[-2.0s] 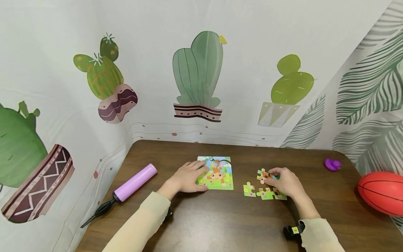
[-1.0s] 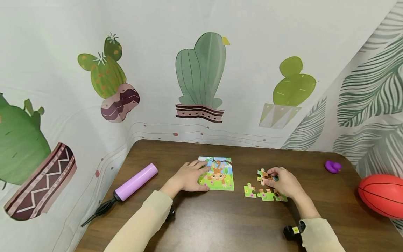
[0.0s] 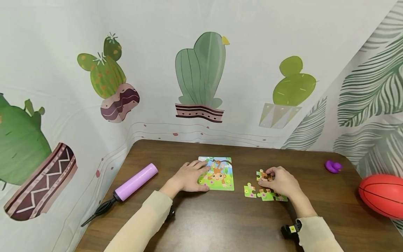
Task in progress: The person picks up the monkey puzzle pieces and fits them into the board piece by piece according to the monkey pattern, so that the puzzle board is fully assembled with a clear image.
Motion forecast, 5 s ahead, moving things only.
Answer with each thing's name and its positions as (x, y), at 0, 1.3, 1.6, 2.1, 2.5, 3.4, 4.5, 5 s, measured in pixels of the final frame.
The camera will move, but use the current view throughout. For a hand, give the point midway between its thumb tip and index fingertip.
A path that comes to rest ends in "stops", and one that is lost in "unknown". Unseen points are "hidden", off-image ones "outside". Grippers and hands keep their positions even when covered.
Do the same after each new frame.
orange monkey-face puzzle piece: (263, 176) (259, 179) (258, 177) (244, 172) (226, 173) (216, 173) stops
right hand: (263, 179) (262, 176) (262, 175) (248, 170) (230, 169) (218, 169) (219, 175) (220, 174)

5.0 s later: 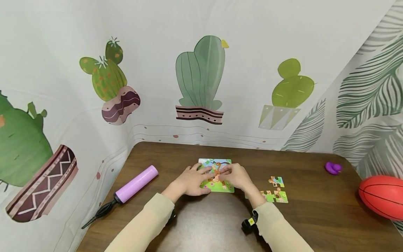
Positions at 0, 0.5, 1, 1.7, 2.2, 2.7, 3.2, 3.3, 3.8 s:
left hand: (215, 182) (215, 182) (215, 182) (216, 183) (220, 182) stops
right hand: (220, 175) (235, 172) (262, 172) (276, 177) (278, 181) stops

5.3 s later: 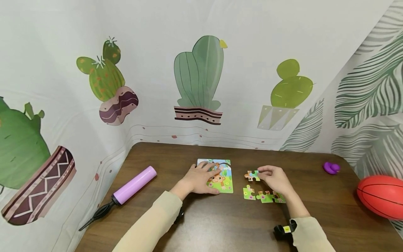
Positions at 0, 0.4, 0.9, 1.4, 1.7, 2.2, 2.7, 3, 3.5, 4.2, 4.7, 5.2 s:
blue and green edge puzzle piece: (253, 176) (236, 174) (227, 173) stops
right hand: (258, 173) (241, 171) (231, 172) (231, 171) (230, 171) (229, 171) (229, 172) stops

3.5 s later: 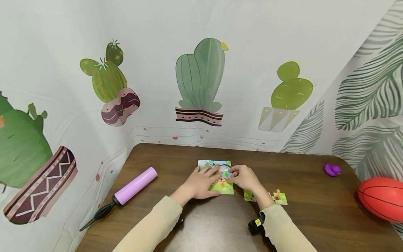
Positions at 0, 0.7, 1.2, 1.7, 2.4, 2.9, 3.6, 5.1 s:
right hand: (228, 176) (229, 177) (228, 177) (231, 176) (249, 184) (252, 190) (252, 191) (253, 198)

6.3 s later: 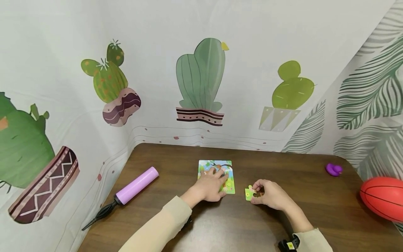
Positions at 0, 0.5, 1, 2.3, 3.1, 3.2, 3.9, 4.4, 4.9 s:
green flowered corner puzzle piece: (251, 194) (250, 194) (250, 194) (250, 193) (251, 192) (251, 193) (247, 191) (233, 185) (217, 183)
left hand: (229, 184) (229, 185) (228, 186) (206, 185) (205, 185) (204, 185) (201, 185) stops
right hand: (253, 197) (253, 197) (253, 197) (253, 196) (253, 194) (253, 194) (249, 192) (237, 185) (220, 182)

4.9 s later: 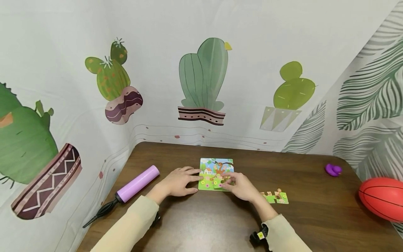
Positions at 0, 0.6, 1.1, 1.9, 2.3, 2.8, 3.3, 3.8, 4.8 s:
green flowered corner puzzle piece: (218, 182) (206, 182) (205, 182) (206, 182) (207, 182) stops
right hand: (221, 181) (209, 182) (209, 181) (210, 183) (213, 183) (245, 182) (266, 196) (268, 198) (269, 198)

